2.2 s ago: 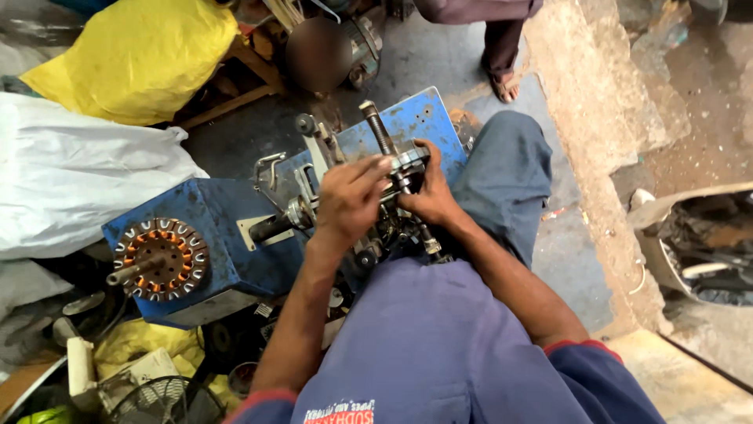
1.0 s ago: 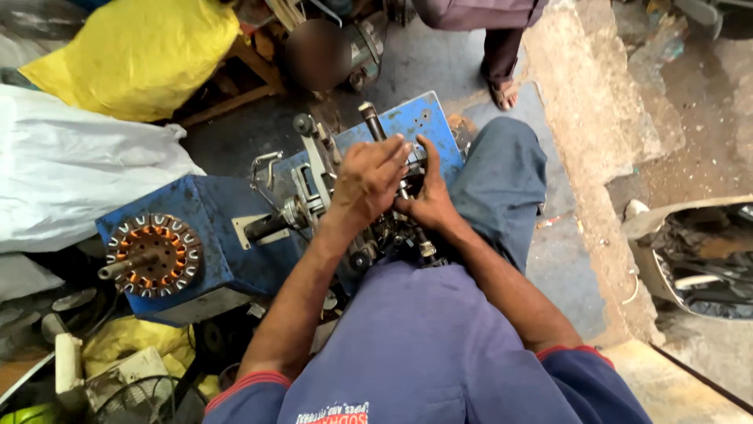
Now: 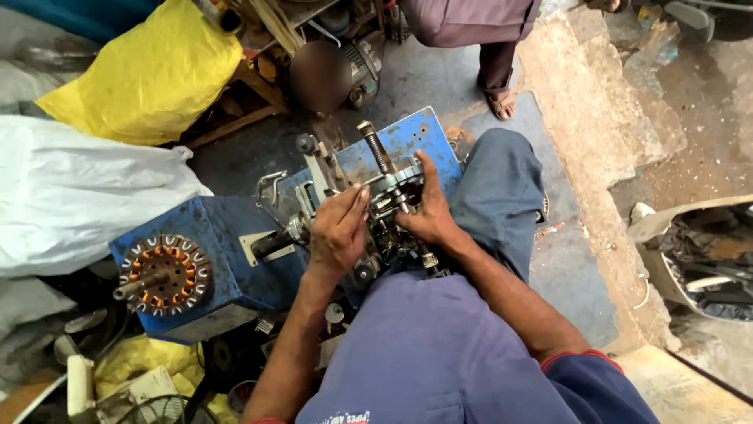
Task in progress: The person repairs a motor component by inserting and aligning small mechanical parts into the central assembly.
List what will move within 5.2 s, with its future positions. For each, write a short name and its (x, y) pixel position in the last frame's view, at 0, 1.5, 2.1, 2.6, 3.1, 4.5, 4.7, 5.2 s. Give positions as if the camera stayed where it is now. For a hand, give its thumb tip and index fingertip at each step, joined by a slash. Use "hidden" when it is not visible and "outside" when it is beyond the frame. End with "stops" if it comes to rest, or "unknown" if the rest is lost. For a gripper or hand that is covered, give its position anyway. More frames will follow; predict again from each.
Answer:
slotted silver metal stator disc: (394, 181) (412, 171) (399, 178) (397, 172) (402, 170) (409, 166) (420, 165) (414, 162)
left hand: (365, 212)/(368, 187) (411, 199)/(413, 171) (378, 206)/(381, 181) (382, 210)/(374, 177) (377, 191)/(378, 170) (392, 190)/(394, 166) (407, 180)/(409, 158) (402, 178)/(403, 156)
right hand: (401, 216)/(423, 154) (395, 206)/(419, 156) (393, 215)/(410, 162) (396, 209)/(416, 153) stops

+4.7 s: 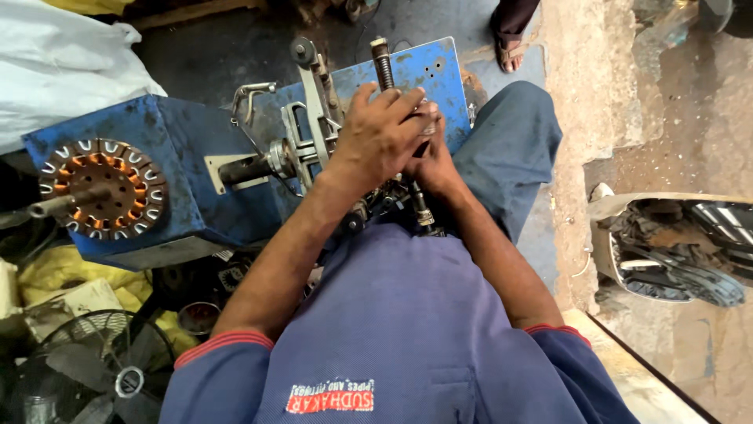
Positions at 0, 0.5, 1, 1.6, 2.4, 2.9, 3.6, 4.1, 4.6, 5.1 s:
slotted silver metal stator disc: (428, 118) (423, 114) (419, 115) (417, 119) (402, 126) (410, 120) (411, 116) (421, 116) (434, 106) (440, 111)
left hand: (417, 136)/(426, 109) (411, 132)/(418, 106) (408, 134)/(414, 109) (405, 148)/(416, 123) (384, 159)/(386, 125) (400, 142)/(414, 114) (400, 141)/(406, 111) (411, 139)/(421, 115) (427, 126)/(440, 102) (430, 134)/(448, 110)
right hand: (394, 157)/(416, 104) (392, 159)/(420, 99) (388, 159)/(414, 101) (386, 166)/(425, 103) (388, 167)/(406, 118) (386, 164)/(411, 110) (394, 159)/(414, 102) (394, 165)/(421, 97) (401, 157)/(437, 89) (400, 157)/(415, 115)

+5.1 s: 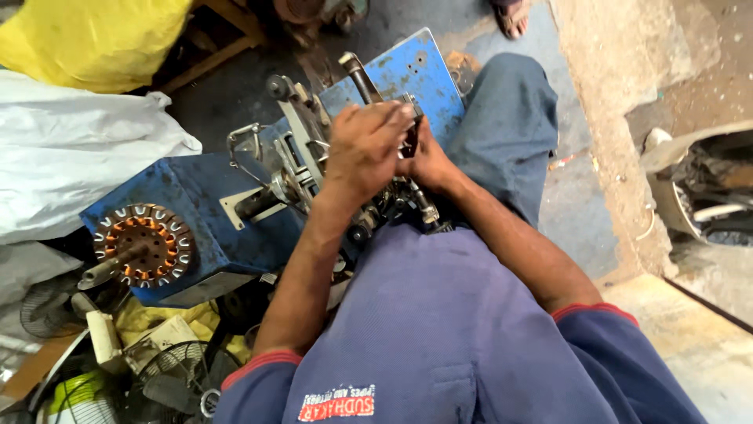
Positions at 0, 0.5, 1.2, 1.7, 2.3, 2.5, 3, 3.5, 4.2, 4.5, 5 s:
slotted silver metal stator disc: (408, 112) (393, 122) (391, 123) (383, 132) (381, 134) (392, 129) (378, 133) (377, 133) (385, 126) (404, 118) (394, 119)
left hand: (395, 139)/(404, 112) (371, 152)/(378, 123) (364, 156)/(371, 127) (348, 171)/(350, 142) (354, 180)/(352, 145) (376, 161)/(376, 127) (352, 174)/(348, 141) (360, 172)/(350, 139) (359, 171)/(355, 135) (399, 149)/(398, 115) (393, 157)/(384, 119)
right hand: (386, 163)/(393, 119) (384, 168)/(391, 120) (381, 167)/(386, 125) (381, 171)/(391, 116) (383, 175)/(398, 108) (384, 173)/(384, 128) (384, 174)/(395, 106) stops

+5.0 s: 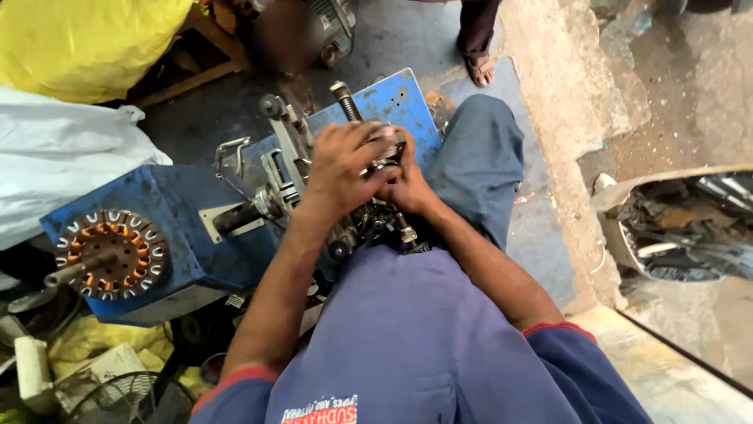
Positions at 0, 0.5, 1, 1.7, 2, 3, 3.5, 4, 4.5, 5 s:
left hand: (391, 173)/(386, 138) (384, 175)/(381, 141) (362, 181)/(356, 150) (370, 169)/(370, 153) (392, 160)/(393, 146) (375, 159)/(376, 140) (361, 170)/(360, 149) (368, 164)/(367, 149) (379, 162)/(383, 146) (394, 155)/(397, 140)
right hand: (372, 188)/(395, 127) (374, 185)/(396, 125) (376, 187)/(396, 126) (376, 190)/(376, 152) (378, 192)/(376, 155) (378, 185)/(397, 122) (380, 187)/(395, 136) (383, 186)/(391, 141) (383, 188)/(392, 138) (382, 185)/(397, 136)

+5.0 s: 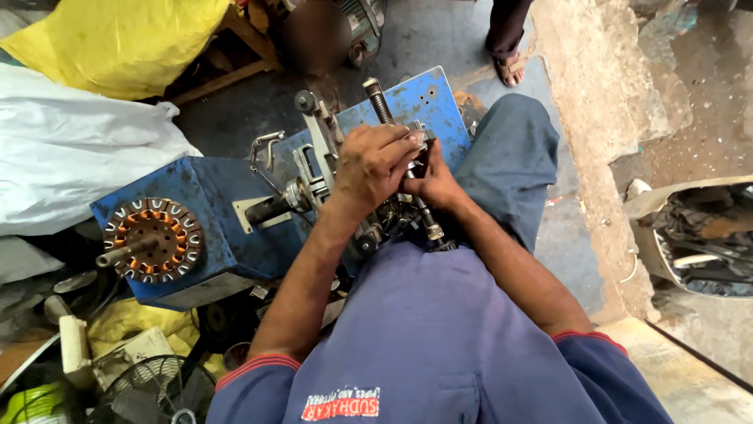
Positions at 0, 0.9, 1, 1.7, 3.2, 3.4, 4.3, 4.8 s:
slotted silver metal stator disc: (415, 139) (400, 151) (400, 155) (405, 153) (401, 152) (401, 155) (391, 154) (400, 149)
left hand: (409, 154)/(413, 139) (375, 176)/(379, 157) (376, 174)/(381, 155) (384, 175)/(391, 153) (373, 181)/(372, 158) (371, 177)/(372, 155) (367, 178)/(366, 164) (385, 167)/(385, 150)
right hand: (397, 184)/(412, 135) (395, 190)/(404, 144) (393, 191)/(395, 156) (396, 191)/(400, 151) (395, 192)/(406, 145) (392, 188)/(404, 145) stops

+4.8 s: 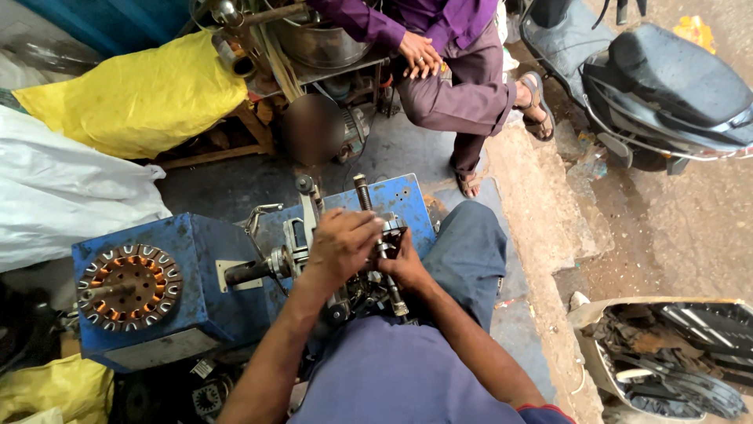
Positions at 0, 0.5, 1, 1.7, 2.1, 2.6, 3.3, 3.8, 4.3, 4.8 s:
left hand: (377, 237)/(379, 222) (387, 239)/(395, 220) (378, 238)/(385, 221) (360, 246)/(365, 225) (384, 236)/(393, 218) (380, 241)/(390, 220) (385, 234)/(396, 215) (371, 239)/(381, 217) (355, 249)/(362, 225) (371, 250)/(377, 223)
right hand: (377, 261)/(387, 226) (375, 260)/(388, 225) (375, 259)/(390, 223) (372, 260)/(382, 226) (375, 259)/(398, 214) (375, 260)/(399, 211) (376, 258)/(400, 207) (380, 259)/(402, 207) (380, 260)/(401, 207) (384, 266)/(407, 215)

